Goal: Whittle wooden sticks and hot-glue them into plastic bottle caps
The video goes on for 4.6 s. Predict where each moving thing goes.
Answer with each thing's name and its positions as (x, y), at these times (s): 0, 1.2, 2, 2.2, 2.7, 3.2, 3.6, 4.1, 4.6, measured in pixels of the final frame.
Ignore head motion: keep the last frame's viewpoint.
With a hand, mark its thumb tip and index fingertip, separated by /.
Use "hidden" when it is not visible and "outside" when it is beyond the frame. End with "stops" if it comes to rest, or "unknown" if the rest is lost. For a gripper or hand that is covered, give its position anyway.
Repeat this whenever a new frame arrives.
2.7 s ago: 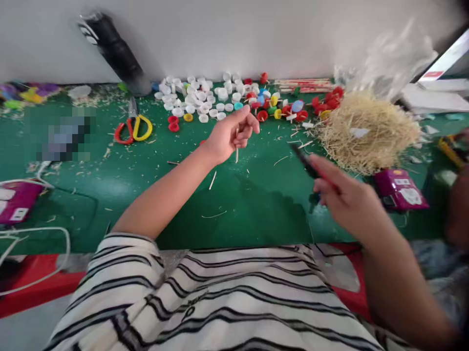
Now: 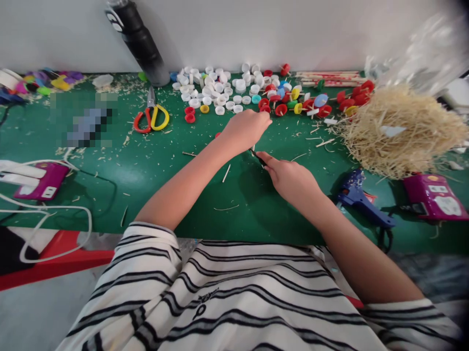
red and black utility knife: (264, 164) (274, 168) (268, 164) (268, 167) (265, 164) (264, 164) (275, 176) (275, 167) (276, 166)
left hand: (268, 123)/(262, 133) (264, 132)/(271, 124) (264, 130)/(270, 125) (264, 130)/(270, 127) (263, 131)/(272, 127) (265, 131)/(272, 129) (263, 131)/(270, 128) (260, 134)/(272, 117) (258, 135)/(267, 130)
right hand: (269, 167)/(259, 152) (280, 171)/(269, 158) (274, 169)/(263, 155) (276, 172)/(265, 158) (271, 167)/(259, 154) (270, 169)/(259, 155) (283, 184)/(273, 168) (282, 171)/(270, 157) (280, 169)/(268, 156)

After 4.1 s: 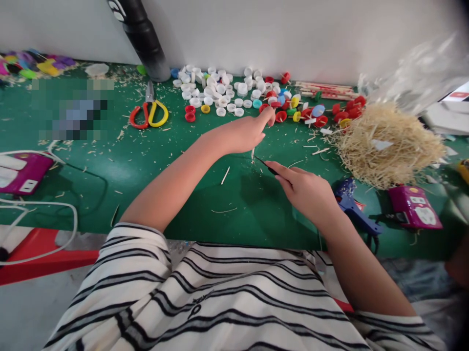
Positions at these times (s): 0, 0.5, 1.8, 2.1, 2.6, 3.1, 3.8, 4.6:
red and black utility knife: (273, 172) (274, 171) (268, 161) (269, 163) (268, 164) (266, 163) (269, 166) (263, 162)
left hand: (261, 139)/(272, 124) (259, 139)/(267, 135) (269, 130)/(257, 137) (269, 131)/(259, 137) (266, 130)/(253, 136) (271, 133)/(261, 138) (270, 127)/(260, 133) (264, 130)/(256, 134)
right hand: (280, 176)/(268, 162) (278, 174)/(266, 161) (274, 167)/(264, 150) (274, 171)/(263, 154) (273, 169)/(263, 154) (272, 170)/(262, 153) (274, 173)/(264, 156) (269, 168)/(259, 151)

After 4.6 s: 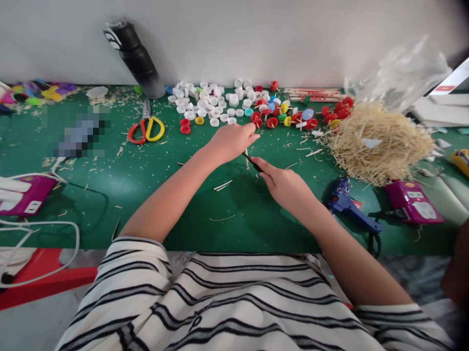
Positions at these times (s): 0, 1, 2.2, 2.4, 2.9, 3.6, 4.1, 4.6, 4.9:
red and black utility knife: (258, 168) (268, 177) (267, 180) (266, 178) (269, 185) (265, 174) stops
thin wooden stick: (246, 151) (254, 162) (252, 159) (252, 162) (252, 162) (253, 164) (251, 157) (252, 163) (252, 162)
left hand: (256, 136)/(249, 141) (270, 141)/(263, 144) (261, 139)/(255, 142) (267, 137)/(258, 145) (265, 136)/(256, 143) (274, 137)/(259, 145) (267, 139)/(254, 143) (270, 139)/(260, 142) (270, 141)/(262, 143)
right hand: (264, 173)/(253, 157) (273, 184)/(264, 167) (273, 186)/(263, 171) (272, 183)/(262, 169) (277, 190)/(266, 176) (270, 180)/(261, 165) (270, 181)/(260, 166) (270, 178)/(258, 163) (271, 182)/(260, 168)

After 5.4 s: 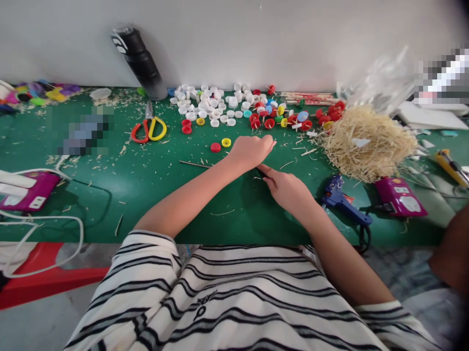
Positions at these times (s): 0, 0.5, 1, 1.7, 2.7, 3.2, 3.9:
red and black utility knife: (262, 174) (262, 177) (265, 176) (286, 165) (282, 165) (270, 189) (284, 159)
thin wooden stick: (250, 161) (250, 160) (245, 153) (263, 157) (264, 161) (259, 167) (246, 156)
left hand: (270, 141)/(261, 146) (261, 139)/(254, 144) (252, 130)/(240, 141) (266, 118)/(255, 144) (274, 125)/(257, 148) (270, 140)/(252, 151) (261, 149)/(243, 147)
right hand: (267, 179)/(257, 165) (268, 183)/(259, 170) (270, 182)/(259, 169) (271, 172)/(270, 172) (266, 177)/(270, 179) (267, 191)/(262, 188) (275, 167)/(276, 170)

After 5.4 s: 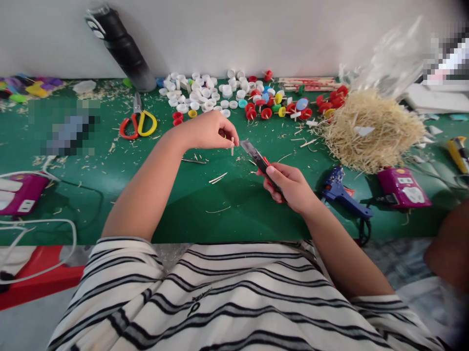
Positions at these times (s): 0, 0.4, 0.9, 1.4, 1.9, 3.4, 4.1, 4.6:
red and black utility knife: (262, 165) (261, 166) (262, 162) (256, 171) (258, 166) (253, 166) (251, 166) (250, 163)
thin wooden stick: (232, 144) (229, 142) (231, 146) (238, 148) (239, 148) (239, 149) (241, 153) (239, 155)
left hand: (232, 147)/(235, 146) (226, 142)/(231, 143) (234, 137)/(224, 143) (241, 144)/(235, 147) (238, 140)/(232, 145) (248, 131)/(234, 141) (251, 134)/(239, 146) (252, 133)/(242, 145)
right hand: (266, 165)/(259, 177) (264, 167)/(259, 179) (266, 169)/(260, 152) (260, 174)/(251, 162) (261, 168)/(250, 155) (260, 173)/(250, 158) (257, 172)/(248, 157) (257, 168)/(248, 156)

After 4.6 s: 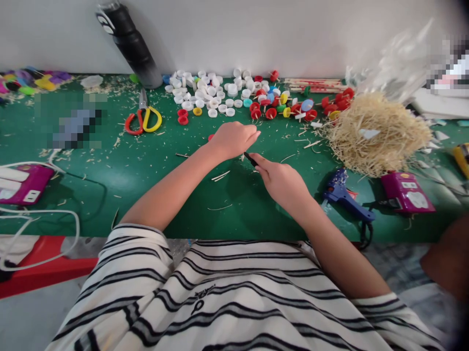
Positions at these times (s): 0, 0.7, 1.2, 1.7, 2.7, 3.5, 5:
red and black utility knife: (254, 162) (253, 164) (255, 173) (260, 163) (257, 169) (260, 169) (259, 177)
right hand: (260, 167)/(251, 155) (260, 170)/(251, 157) (263, 179)/(254, 167) (267, 168)/(257, 156) (263, 174)/(255, 161) (267, 177)/(257, 163) (268, 185)/(259, 171)

